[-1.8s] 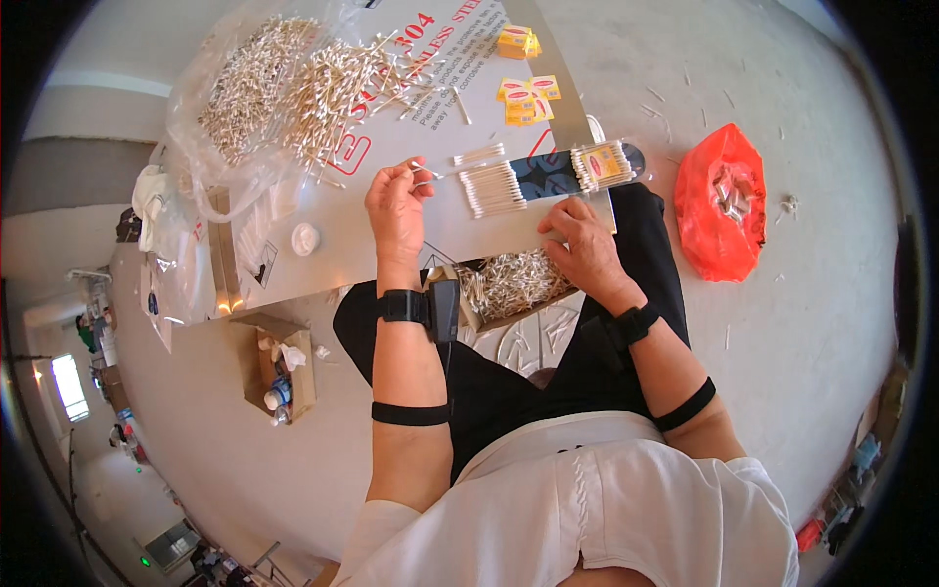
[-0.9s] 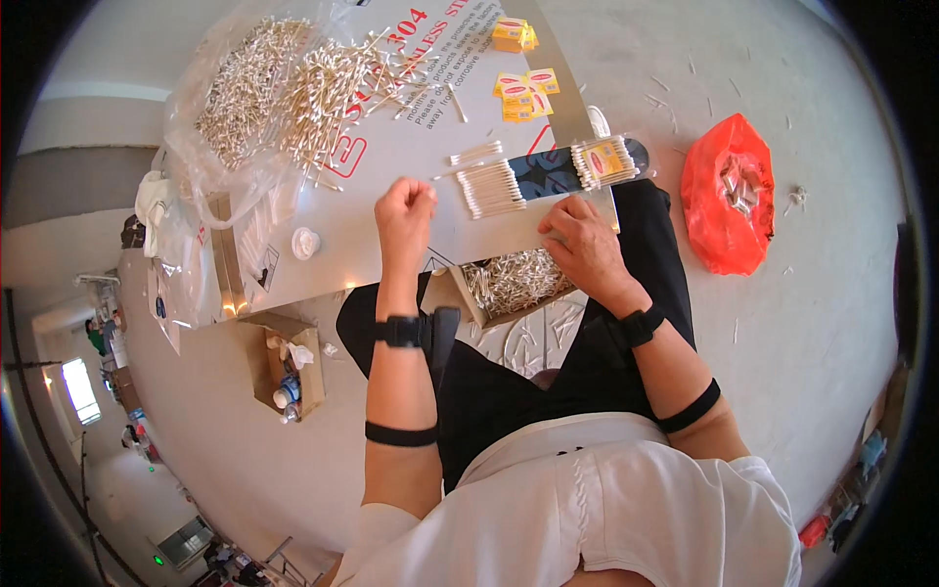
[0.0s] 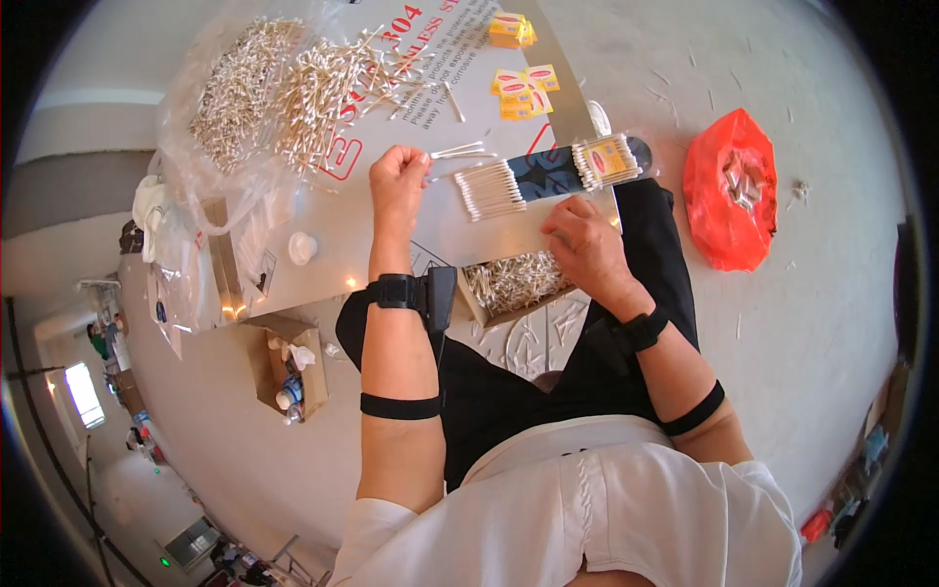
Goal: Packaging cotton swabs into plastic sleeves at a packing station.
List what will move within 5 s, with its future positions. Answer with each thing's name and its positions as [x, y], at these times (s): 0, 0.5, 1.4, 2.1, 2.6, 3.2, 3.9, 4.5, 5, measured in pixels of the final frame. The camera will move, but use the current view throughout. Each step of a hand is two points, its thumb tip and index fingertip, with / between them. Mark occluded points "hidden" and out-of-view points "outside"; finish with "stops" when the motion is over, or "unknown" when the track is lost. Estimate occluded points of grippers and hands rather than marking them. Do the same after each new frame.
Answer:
small bunch of cotton swabs: [459, 151] [451, 152] [474, 155] [482, 152] [477, 153] [487, 149] [476, 152] [483, 156] [487, 162]
left hand: [426, 153]/[426, 158] [429, 150]/[433, 156] [426, 200]/[420, 189] [450, 161]/[451, 152] [449, 211]/[446, 210] [475, 155]/[468, 151] [466, 139]/[462, 137] [468, 158]/[463, 152] [466, 168]/[466, 163]
right hand: [552, 238]/[552, 229] [467, 153]/[461, 145] [537, 209]/[544, 211] [544, 211]/[548, 214] [548, 207]/[552, 210] [547, 218]/[550, 220] stops

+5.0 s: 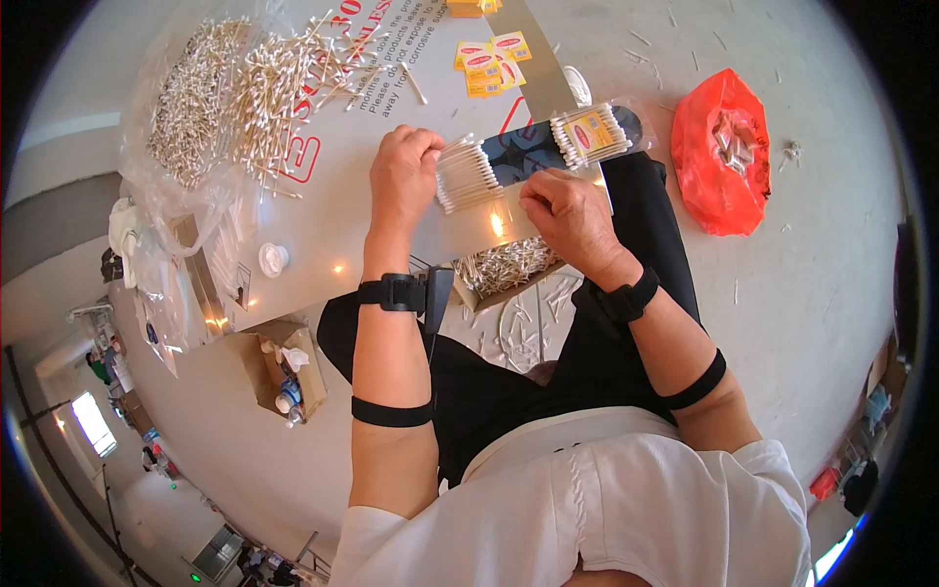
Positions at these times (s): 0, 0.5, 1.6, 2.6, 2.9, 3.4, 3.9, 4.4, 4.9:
wide row of cotton swabs: [468, 176] [468, 176] [468, 176] [475, 168] [474, 165] [478, 164] [482, 164] stops
left hand: [434, 154]/[434, 148] [433, 157]/[435, 150] [422, 163]/[400, 142] [415, 152]/[390, 130] [401, 168]/[386, 136] [513, 227]/[451, 164] [518, 224]/[461, 164] stops
right hand: [529, 200]/[535, 203] [529, 198]/[534, 202] [531, 193]/[532, 192] [497, 110]/[487, 86] [530, 104]/[506, 90] [540, 190]/[535, 180] [533, 197]/[529, 189] [527, 200]/[525, 192] [527, 200]/[518, 183]

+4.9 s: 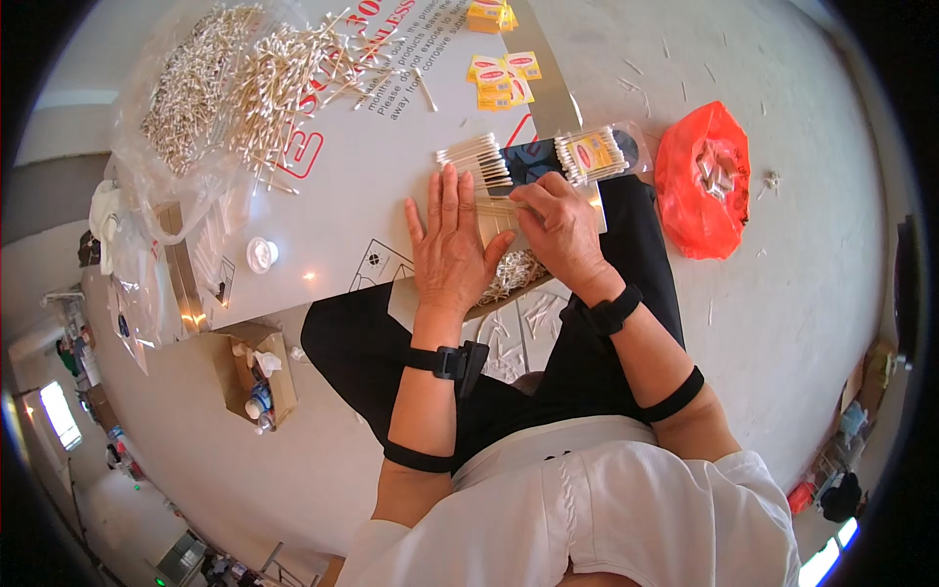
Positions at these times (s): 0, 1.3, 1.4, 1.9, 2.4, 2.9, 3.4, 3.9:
wide row of cotton swabs: [486, 179] [487, 189] [486, 190] [486, 192] [487, 193] [492, 196] [485, 202] [514, 180]
left hand: [511, 233]/[463, 173] [512, 232]/[463, 174] [511, 232]/[463, 174] [509, 234]/[464, 175] [506, 235]/[463, 179] [505, 233]/[468, 178] [425, 191]/[426, 161] [458, 167]/[468, 138]
right hand: [524, 213]/[517, 196] [513, 187]/[509, 178] [510, 185]/[507, 177] [502, 163]/[500, 155] [506, 205]/[501, 169] [501, 148]/[492, 135] [524, 170]/[508, 149] [545, 144]/[529, 128]

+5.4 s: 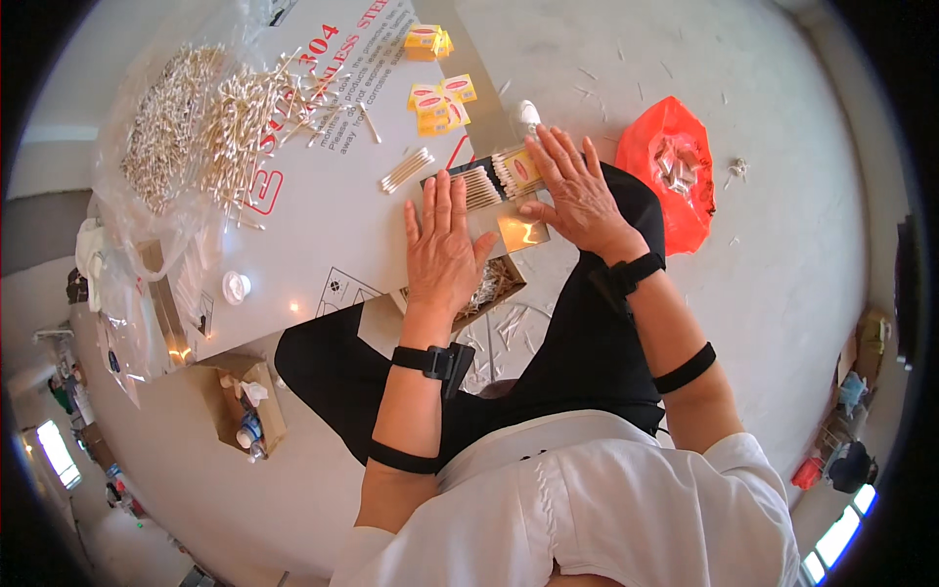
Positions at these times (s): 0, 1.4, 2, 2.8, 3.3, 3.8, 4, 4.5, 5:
wide row of cotton swabs: [472, 188] [486, 179] [480, 184] [479, 186] [482, 185] [482, 183] [486, 181] [518, 173] [524, 169]
left hand: [491, 231]/[456, 178] [428, 167]/[424, 135] [442, 195]/[435, 188] [443, 195]/[443, 195] [399, 257]/[400, 254] [433, 170]/[419, 144] [440, 168]/[424, 141] [484, 154]/[471, 130] [486, 243]/[449, 197]
right hand: [520, 205]/[531, 138] [555, 137]/[541, 127] [544, 142]/[538, 130] [545, 142]/[540, 130] [548, 141]/[541, 130] [546, 139]/[540, 128] [546, 138]/[540, 127] [547, 137]/[535, 128] [605, 141]/[597, 134]

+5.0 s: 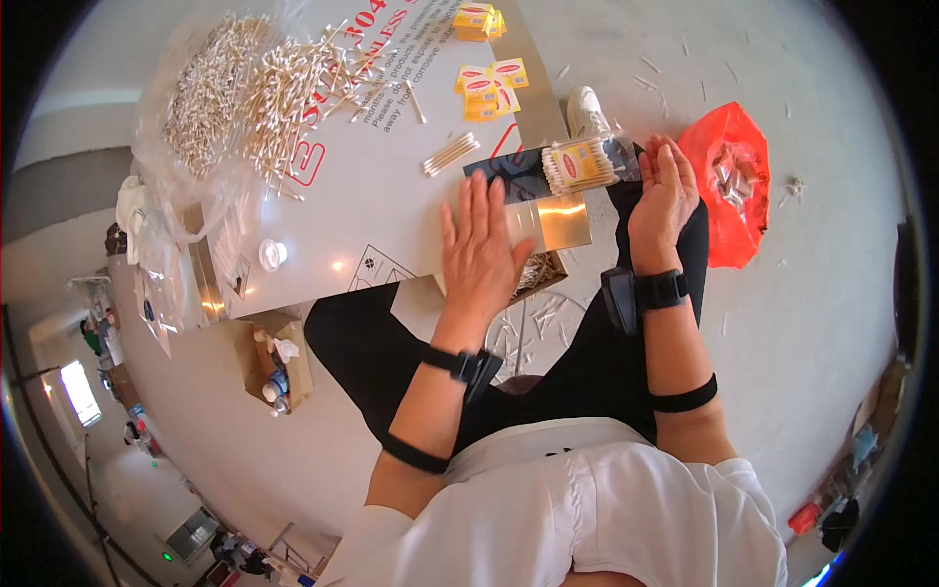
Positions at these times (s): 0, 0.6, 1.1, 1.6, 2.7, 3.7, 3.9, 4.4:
small bunch of cotton swabs: [450, 153] [444, 156] [395, 159] [321, 201] [319, 153] [314, 162] stops
left hand: [528, 235]/[494, 184] [451, 174]/[435, 152] [397, 176]/[393, 174] [335, 213]/[328, 214] [331, 167]/[326, 162] [342, 247]/[343, 242] [336, 248]/[337, 243] [331, 252]/[332, 248]
right hand: [663, 145]/[656, 136] [490, 219]/[489, 213] [479, 204]/[475, 176] [426, 273]/[390, 229] [392, 156]/[388, 149] [370, 182]/[361, 181] [416, 311]/[420, 312] [440, 291]/[438, 289]

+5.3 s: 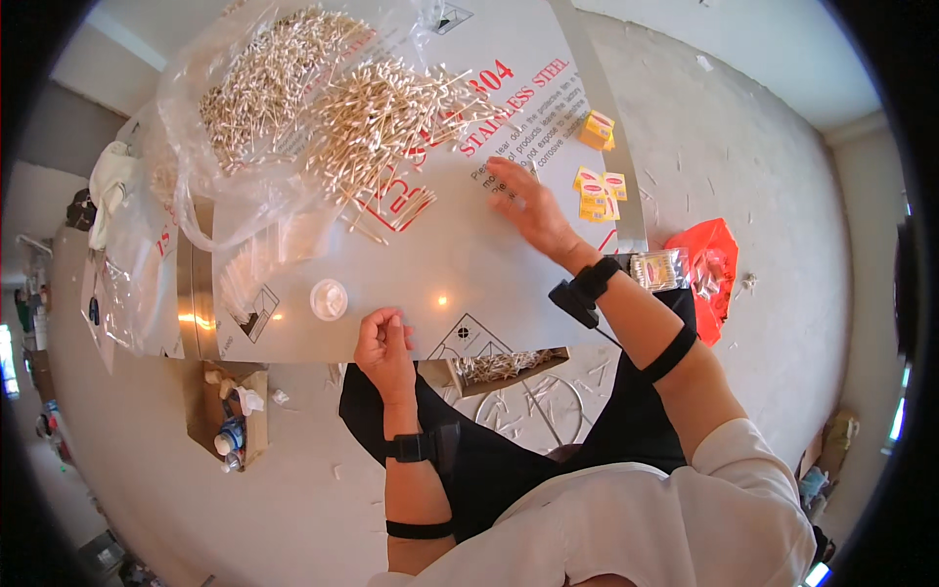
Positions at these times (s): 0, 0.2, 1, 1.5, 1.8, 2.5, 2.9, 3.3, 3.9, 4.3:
small bunch of cotton swabs: [412, 208] [412, 208] [412, 208] [412, 208] [412, 208] [412, 208] [412, 208] [470, 219] [521, 281] [521, 281]
single cotton swab: [538, 184] [538, 184] [509, 128] hidden hidden hidden hidden hidden hidden hidden
loose handful of cotton swabs: hidden hidden hidden hidden hidden hidden hidden hidden [450, 117] [460, 170]
left hand: [394, 316]/[394, 311] [395, 314]/[397, 310] [394, 313]/[395, 309] [391, 311]/[392, 308] [387, 306]/[388, 303] [370, 320]/[385, 328] [416, 274]/[403, 267] [458, 238]/[456, 227] [469, 147]/[452, 118] [455, 191]/[449, 181]
right hand: [491, 195]/[492, 165] [470, 293]/[451, 229] [522, 139]/[520, 145] [570, 300]/[545, 299] [569, 308]/[547, 306] [451, 246]/[431, 246] [498, 347]/[487, 348] [553, 320]/[548, 308] [547, 308]/[543, 274] [545, 307]/[542, 276]

